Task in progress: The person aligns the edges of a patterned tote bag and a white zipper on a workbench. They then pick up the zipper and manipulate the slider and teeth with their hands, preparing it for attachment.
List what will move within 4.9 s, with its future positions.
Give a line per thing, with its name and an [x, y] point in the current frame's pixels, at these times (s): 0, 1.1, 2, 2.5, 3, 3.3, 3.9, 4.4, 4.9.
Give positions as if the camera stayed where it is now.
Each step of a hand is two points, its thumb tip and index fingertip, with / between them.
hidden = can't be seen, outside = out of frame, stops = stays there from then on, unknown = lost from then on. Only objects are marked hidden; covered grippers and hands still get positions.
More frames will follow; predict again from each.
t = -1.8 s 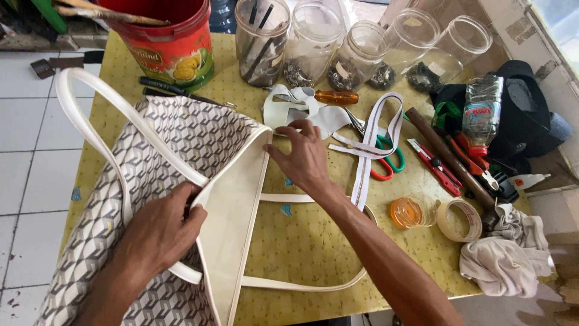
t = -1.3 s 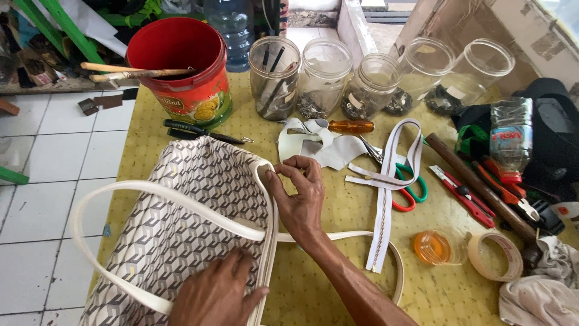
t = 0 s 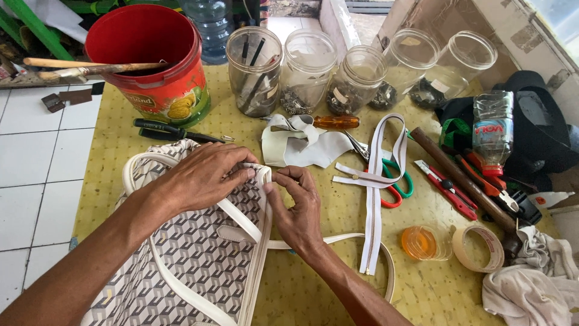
patterned tote bag with white handles: [181, 249] [181, 247] [198, 241] [178, 263] [168, 264] [168, 268] [168, 273] [167, 270] [166, 268]
left hand: [255, 170]/[255, 169] [269, 174]/[269, 155] [264, 194]/[256, 183] [255, 199]/[254, 176] [259, 199]/[257, 179] [258, 199]/[257, 179] [253, 198]/[257, 179] stops
right hand: [268, 185]/[268, 177] [390, 210]/[393, 188] [420, 267]/[432, 230] [421, 263]/[422, 224] [427, 267]/[445, 228] [433, 280]/[445, 244] [417, 284]/[434, 236] [302, 200]/[297, 162] [299, 197]/[293, 154]

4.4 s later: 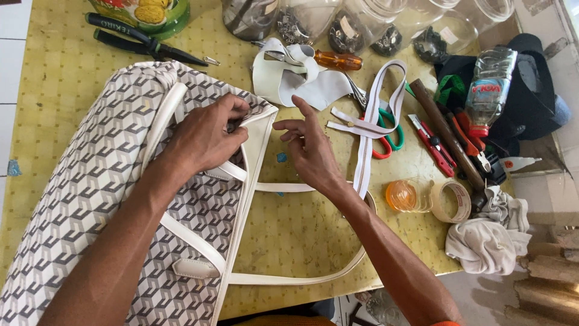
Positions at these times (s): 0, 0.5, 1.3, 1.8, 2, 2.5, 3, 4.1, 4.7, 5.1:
patterned tote bag with white handles: [140, 204] [139, 202] [139, 203] [139, 202] [139, 202] [140, 202] [140, 200] [140, 202] [136, 223] [135, 232]
left hand: [246, 131]/[246, 109] [245, 131]/[246, 108] [246, 130]/[245, 108] [247, 129]/[245, 108] [246, 129]/[245, 108] [245, 129]/[244, 109] [245, 129]/[244, 110] [247, 130]/[245, 109] [245, 239]/[203, 197] [228, 239]/[169, 195]
right hand: [297, 140]/[296, 96] [292, 138]/[293, 87] [302, 136]/[307, 88] [289, 138]/[283, 90] [286, 157]/[273, 111] [287, 153]/[277, 103] [284, 164]/[264, 127] [282, 174]/[270, 138] [245, 190]/[266, 161] [236, 192]/[268, 151]

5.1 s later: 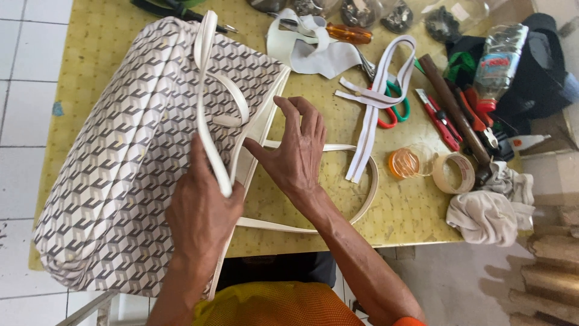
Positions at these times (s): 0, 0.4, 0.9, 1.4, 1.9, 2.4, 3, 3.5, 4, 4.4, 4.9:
left hand: [238, 183]/[189, 135] [206, 170]/[200, 154] [207, 171]/[205, 157] [206, 172]/[204, 160] [202, 167]/[206, 157] [205, 167]/[207, 158] stops
right hand: [247, 141]/[277, 101] [303, 134]/[290, 132] [295, 127]/[286, 131] [292, 129]/[283, 139] [300, 113]/[287, 117] [298, 111]/[288, 114] [295, 104]/[293, 110] [299, 110]/[288, 110] [302, 111]/[289, 109] [290, 117]/[282, 122] [325, 180]/[307, 180]

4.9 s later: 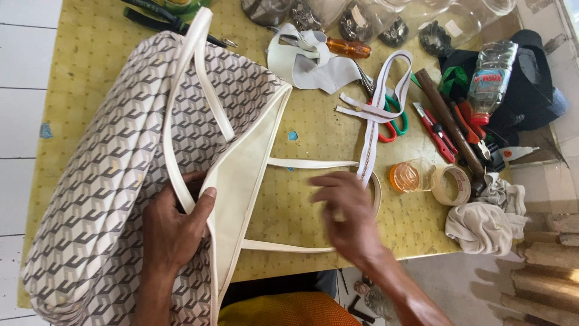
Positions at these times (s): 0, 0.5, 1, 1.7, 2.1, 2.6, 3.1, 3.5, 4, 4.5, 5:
patterned tote bag with white handles: [154, 181] [186, 152] [187, 153] [186, 156] [160, 178] [156, 181] [153, 180] stops
left hand: [210, 191]/[209, 180] [195, 189]/[191, 178] [191, 194]/[187, 179] [193, 191]/[190, 179] [207, 192]/[204, 180] stops
right hand: [331, 201]/[314, 202] [405, 199]/[428, 168] [396, 192]/[418, 157] [406, 194]/[440, 162] [410, 209]/[437, 180] [306, 174]/[295, 137] [286, 169]/[269, 131] [288, 163]/[271, 128] [293, 173]/[280, 139] [274, 212]/[246, 199] [274, 216]/[250, 197]

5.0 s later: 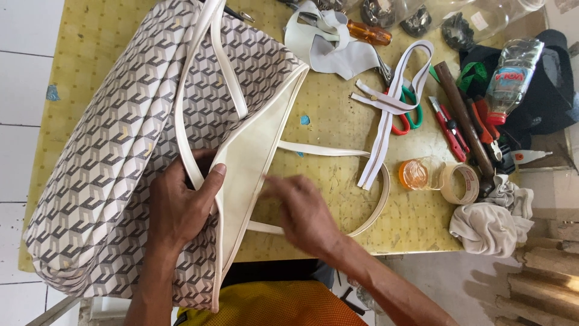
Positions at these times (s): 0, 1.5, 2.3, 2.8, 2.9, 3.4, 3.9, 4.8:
patterned tote bag with white handles: [163, 154] [165, 158] [176, 136] [182, 130] [195, 133] [210, 129] [195, 128] [178, 143]
left hand: [222, 170]/[217, 158] [222, 169]/[217, 161] [212, 130]/[220, 137] [232, 153]/[199, 123] [243, 168]/[185, 107] [225, 178]/[235, 162] [198, 196]/[190, 150] [199, 182]/[196, 147]
right hand: [282, 199]/[261, 177] [274, 214]/[245, 199] [284, 207]/[257, 184] [413, 202]/[424, 181] [437, 193]/[471, 167] [406, 191]/[434, 152] [410, 188]/[443, 147] [417, 228]/[446, 184]

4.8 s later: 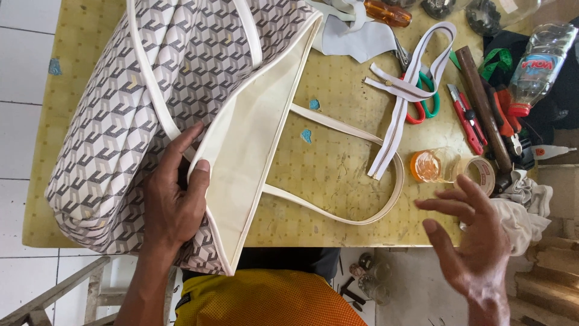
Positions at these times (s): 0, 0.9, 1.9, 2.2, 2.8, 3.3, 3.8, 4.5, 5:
patterned tote bag with white handles: [179, 122] [171, 122] [171, 125] [172, 127] [171, 130] [170, 132] stops
right hand: [427, 222]/[461, 177] [292, 157]/[277, 117] [293, 149]/[271, 116] [286, 170]/[263, 147] [284, 199]/[253, 187] [266, 231]/[239, 221] [278, 242]/[248, 221] [274, 245]/[244, 223] [279, 237]/[258, 207]

